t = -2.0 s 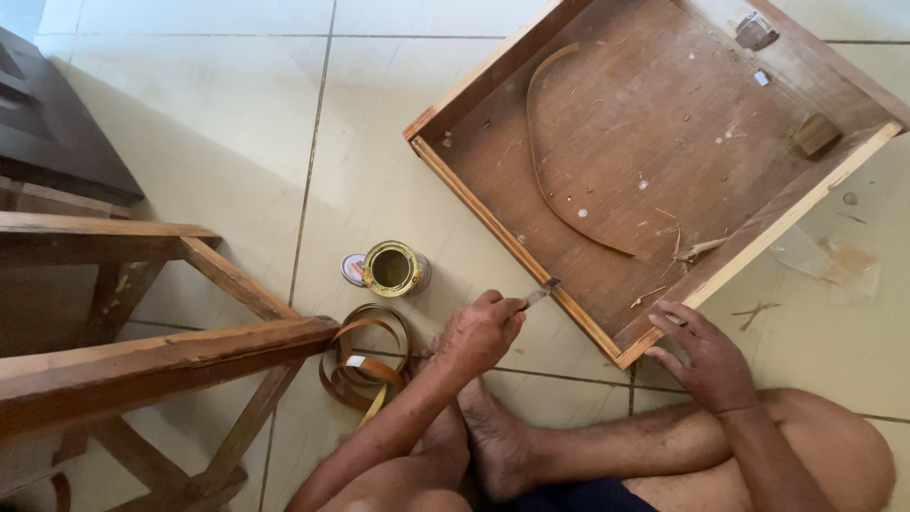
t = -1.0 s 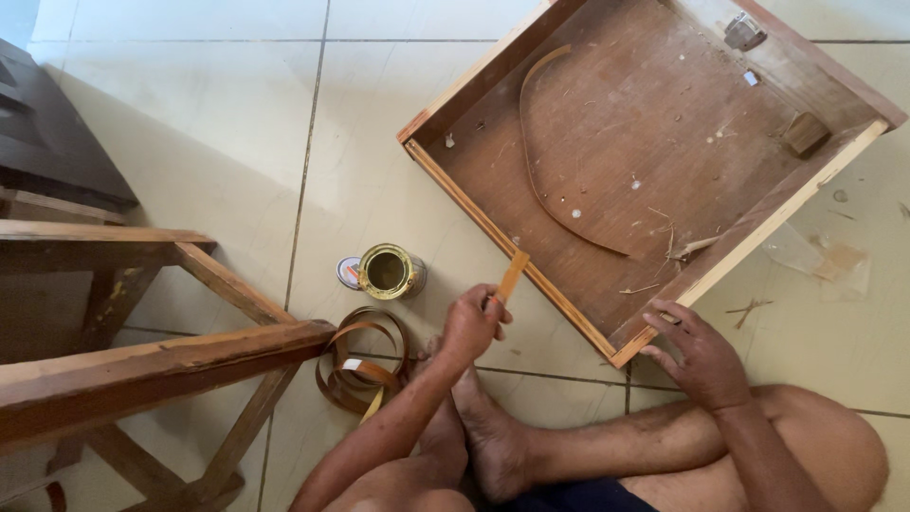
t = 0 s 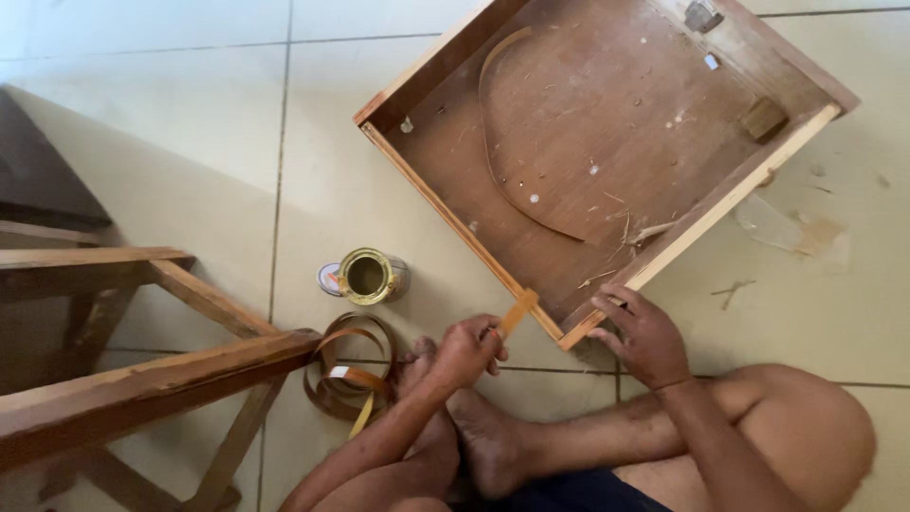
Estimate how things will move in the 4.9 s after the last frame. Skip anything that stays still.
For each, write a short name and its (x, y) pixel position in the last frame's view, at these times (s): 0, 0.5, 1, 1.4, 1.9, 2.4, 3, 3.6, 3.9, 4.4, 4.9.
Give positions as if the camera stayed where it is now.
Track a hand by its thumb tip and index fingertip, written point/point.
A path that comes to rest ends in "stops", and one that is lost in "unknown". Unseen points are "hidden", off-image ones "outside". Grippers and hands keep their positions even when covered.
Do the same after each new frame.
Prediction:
small flat glue spreader strip: (515, 314) (515, 340) (496, 322) (507, 343) (391, 285) (346, 286) (355, 279) (338, 285) (355, 273) (342, 279) (356, 288)
left hand: (499, 331)/(506, 327) (495, 345)/(497, 338) (485, 345)/(488, 339) (489, 354)/(493, 347) (380, 312)/(379, 299) (337, 310)/(327, 300) (346, 289)/(343, 286) (331, 305)/(325, 294) (344, 284)/(346, 280) (334, 295)/(329, 286) (338, 309)/(337, 301)
right hand: (594, 333)/(597, 299) (572, 334)/(579, 297) (570, 335)/(578, 301) (569, 335)/(576, 299) (570, 343)/(563, 311) (568, 348)/(558, 312) (580, 343)/(572, 306) (577, 342)/(574, 303) stops

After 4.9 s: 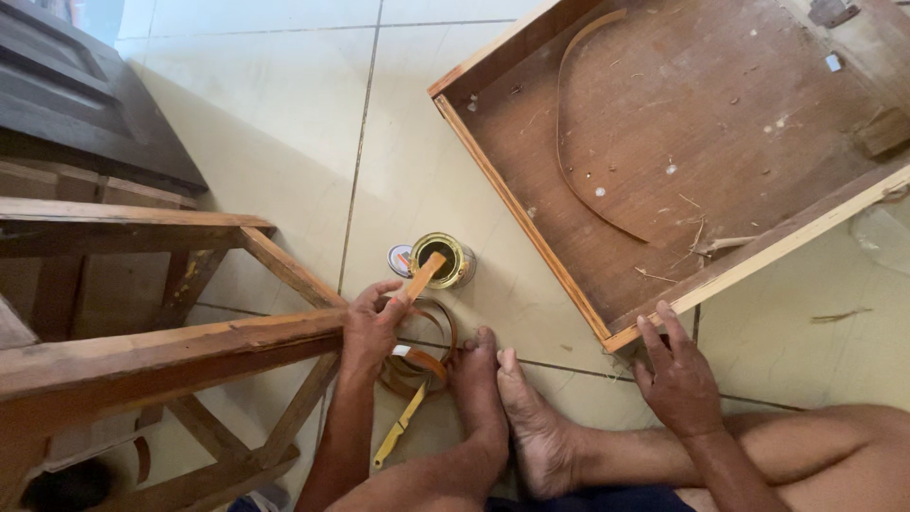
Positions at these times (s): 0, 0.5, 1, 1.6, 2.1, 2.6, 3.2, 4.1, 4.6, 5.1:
small flat glue spreader strip: (422, 277) (425, 281) (419, 289) (496, 321) (571, 352) (580, 374) (578, 377) (571, 347) (574, 348) (545, 310)
left hand: (404, 296)/(403, 288) (411, 309)/(413, 298) (409, 307)/(419, 302) (449, 326)/(458, 315) (560, 371)/(555, 346) (568, 392)/(568, 363) (566, 395)/(569, 370) (558, 368)/(557, 350) (560, 367)/(557, 345) (536, 328)/(530, 315)
right hand: (638, 364)/(644, 319) (636, 364)/(642, 321) (635, 368)/(644, 322) (636, 369)/(641, 324) (637, 371)/(644, 327) (641, 373)/(646, 328) (681, 368)/(688, 322) (674, 366)/(681, 324) stops

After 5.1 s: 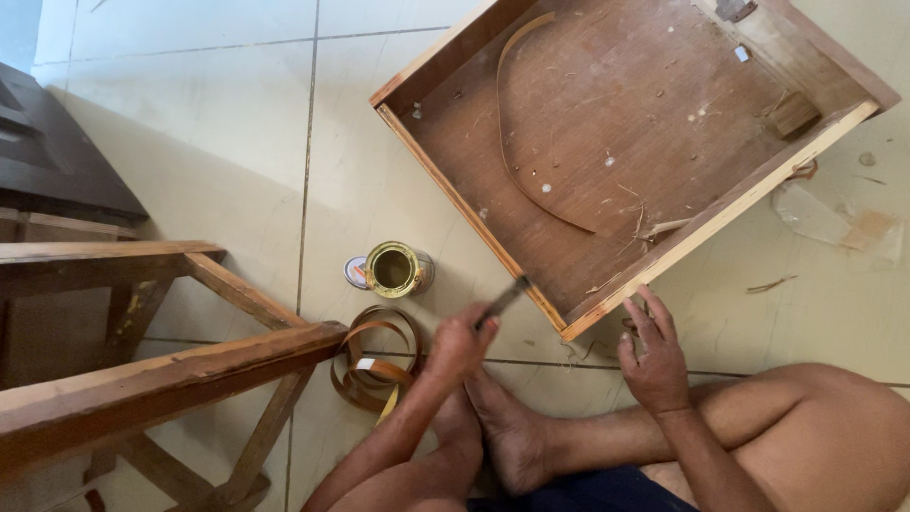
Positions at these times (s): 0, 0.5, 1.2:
small flat glue spreader strip: (503, 300) (507, 302) (557, 367)
left hand: (497, 319)/(490, 307) (500, 323)/(496, 322) (539, 381)/(540, 369)

